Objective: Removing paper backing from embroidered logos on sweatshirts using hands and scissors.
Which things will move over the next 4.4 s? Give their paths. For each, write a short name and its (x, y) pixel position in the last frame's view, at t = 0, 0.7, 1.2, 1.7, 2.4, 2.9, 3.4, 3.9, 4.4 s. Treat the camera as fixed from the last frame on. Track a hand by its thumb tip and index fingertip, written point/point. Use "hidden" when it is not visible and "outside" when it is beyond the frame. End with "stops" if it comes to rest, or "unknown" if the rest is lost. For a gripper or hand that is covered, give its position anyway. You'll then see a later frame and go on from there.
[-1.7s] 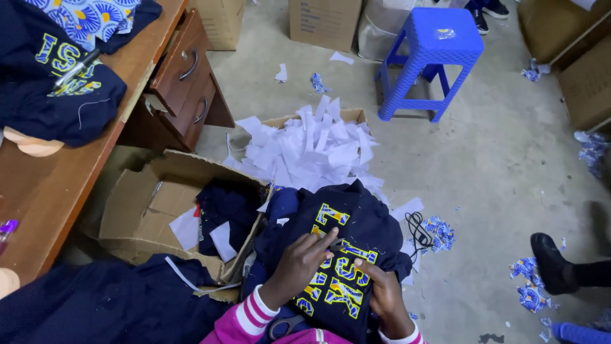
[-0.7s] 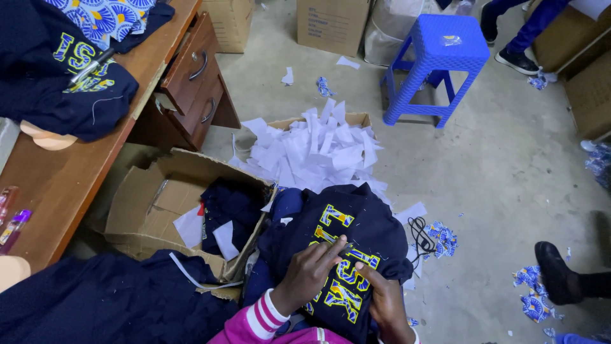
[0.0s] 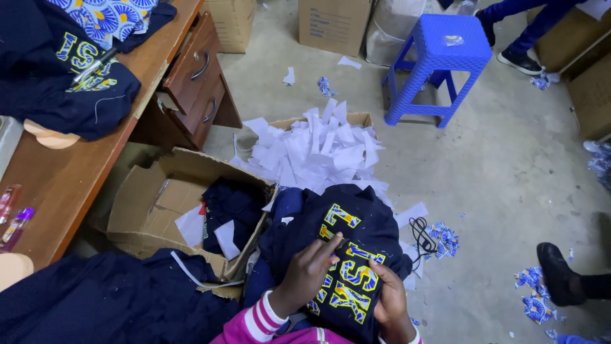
small purple-handled thread snips: (334, 251) (336, 256) (337, 256) (316, 249) (330, 255) (350, 269) (345, 273) (336, 264) (326, 255)
left hand: (334, 257)/(339, 234) (339, 261)/(341, 238) (338, 260)/(340, 237) (330, 255)/(325, 230) (336, 250)/(341, 227) (353, 273)/(357, 248) (345, 276)/(352, 254) (324, 327)/(341, 334) (341, 262)/(335, 230)
right hand: (369, 263)/(353, 258) (370, 262)/(349, 256) (369, 261)/(349, 254) (385, 252)/(386, 237) (376, 261)/(376, 243) (378, 258)/(378, 237) (392, 249)/(371, 236) (368, 258)/(362, 248) (369, 256)/(368, 237)

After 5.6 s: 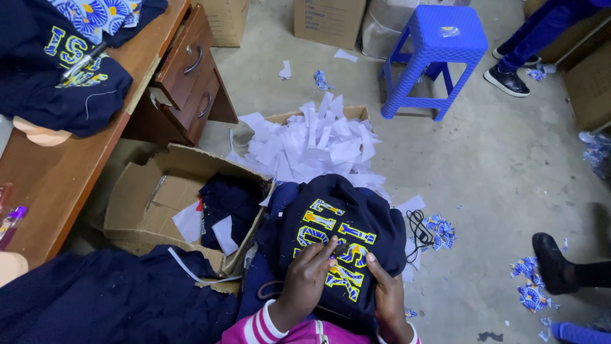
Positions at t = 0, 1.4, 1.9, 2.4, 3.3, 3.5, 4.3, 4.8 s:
small purple-handled thread snips: (333, 254) (332, 248) (331, 249) (333, 261) (335, 259) (336, 261) (305, 257) (328, 256)
left hand: (333, 260)/(335, 236) (326, 253)/(337, 233) (319, 250)/(337, 239) (332, 268)/(339, 246) (330, 268)/(338, 248) (331, 267)/(340, 249) (321, 260)/(324, 237) (324, 262)/(330, 243)
right hand: (368, 255)/(369, 239) (376, 259)/(360, 251) (376, 260)/(361, 251) (377, 250)/(359, 245) (377, 264)/(375, 250) (379, 256)/(372, 248) (361, 270)/(353, 264) (372, 269)/(370, 256)

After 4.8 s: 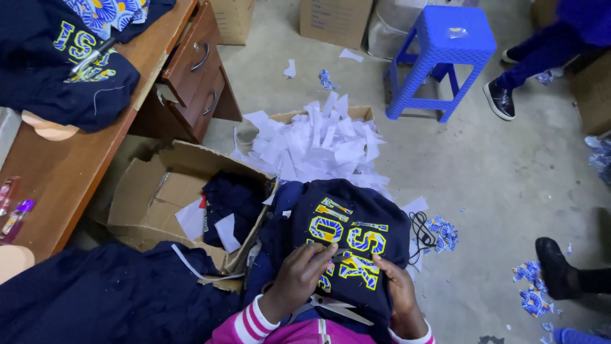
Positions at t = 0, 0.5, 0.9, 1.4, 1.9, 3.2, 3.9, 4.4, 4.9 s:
small purple-handled thread snips: (334, 257) (336, 259) (342, 276) (345, 269) (347, 268) (328, 272) (333, 271) (336, 283) (336, 275)
left hand: (330, 263)/(336, 244) (328, 260)/(339, 250) (347, 281)/(350, 263) (344, 275)/(349, 255) (345, 273)/(350, 261) (322, 275)/(333, 262) (325, 274)/(335, 264) (334, 287)/(343, 273) (336, 280)/(343, 270)
right hand: (377, 271)/(375, 258) (374, 260)/(365, 254) (366, 250)/(371, 230) (365, 251)/(367, 230) (362, 253)/(370, 229) (365, 279)/(358, 267) (366, 273)/(362, 260) (359, 255)/(362, 237) (358, 257)/(363, 239)

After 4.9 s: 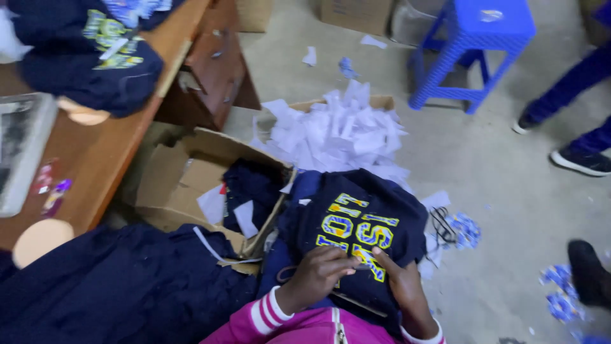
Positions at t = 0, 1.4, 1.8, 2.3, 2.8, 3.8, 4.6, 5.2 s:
navy ISK LIONS sweatshirt: (356, 239) (365, 239) (374, 242) (379, 241) (394, 245) (382, 245) (381, 243) (367, 247)
small purple-handled thread snips: (351, 267) (313, 232) (319, 237) (316, 234) (330, 257) (341, 256) (342, 258) (307, 236)
left hand: (351, 271)/(359, 262) (321, 227)/(324, 210) (331, 234)/(339, 219) (314, 235)/(320, 217) (344, 263)/(338, 226) (341, 258)/(343, 238) (341, 256)/(345, 241) (323, 237)/(318, 213)
right hand: (374, 250)/(380, 232) (375, 252)/(373, 235) (369, 267)/(358, 247) (372, 272)/(367, 270) (395, 289)/(385, 253) (382, 282)/(382, 249) (384, 279)/(385, 246) (362, 293)/(356, 286)

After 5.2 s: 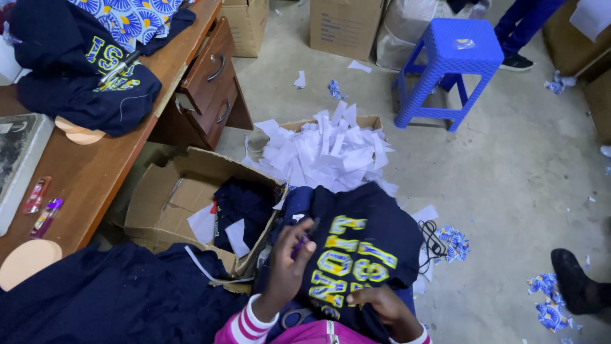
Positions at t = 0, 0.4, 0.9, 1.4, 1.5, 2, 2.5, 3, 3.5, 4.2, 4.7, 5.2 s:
navy ISK LIONS sweatshirt: (359, 258) (350, 260) (348, 258) (344, 257) (342, 256) (348, 258) (353, 259) (361, 260) (361, 256) (357, 259) stops
small purple-handled thread snips: (300, 246) hidden hidden hidden hidden hidden (313, 236) (354, 282) (296, 231) (332, 252) (341, 253) (341, 254)
left hand: (315, 246)/(310, 223) (314, 298)/(327, 302) (319, 235)/(318, 223) (342, 318)/(359, 325) (335, 311)/(355, 320) (338, 257)/(344, 256) (325, 233)/(329, 219) (343, 292)/(367, 287) (305, 227)/(309, 207) (333, 256)/(333, 235) (338, 260)/(340, 239) (338, 258)/(342, 238)
right hand: (356, 305)/(349, 299) (351, 291)/(342, 275) (346, 289)/(339, 269) (358, 252)/(354, 249) (360, 258)/(350, 255) (380, 259)/(362, 251) (375, 245)/(351, 244) (381, 238)/(362, 240) (385, 243)/(361, 240) (392, 249)/(366, 242) (382, 246)/(350, 244) (383, 247)/(362, 243)

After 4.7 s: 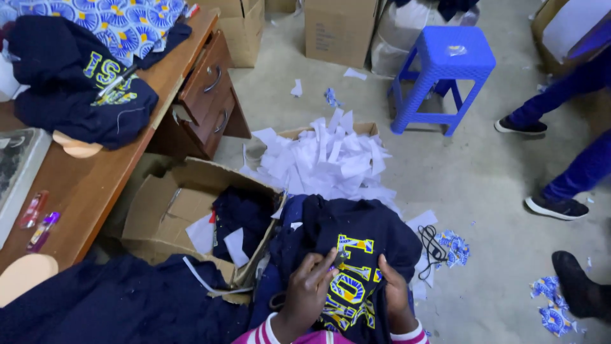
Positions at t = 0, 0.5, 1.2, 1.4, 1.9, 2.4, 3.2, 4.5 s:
small purple-handled thread snips: (336, 265) (336, 265) (348, 268) (348, 268) (348, 269) (349, 270) hidden hidden
left hand: (333, 271)/(334, 250) (334, 269)/(337, 249) (344, 273)/(347, 252) (341, 273)/(348, 254) (343, 274)/(349, 253) (343, 273)/(350, 254) outside (289, 228)/(294, 221)
right hand: (378, 256)/(347, 254) (379, 257)/(358, 253) (365, 287)/(356, 270) (363, 285)/(354, 270) (359, 281)/(356, 264) (359, 275)/(358, 259) (349, 275)/(341, 266) (356, 283)/(357, 265)

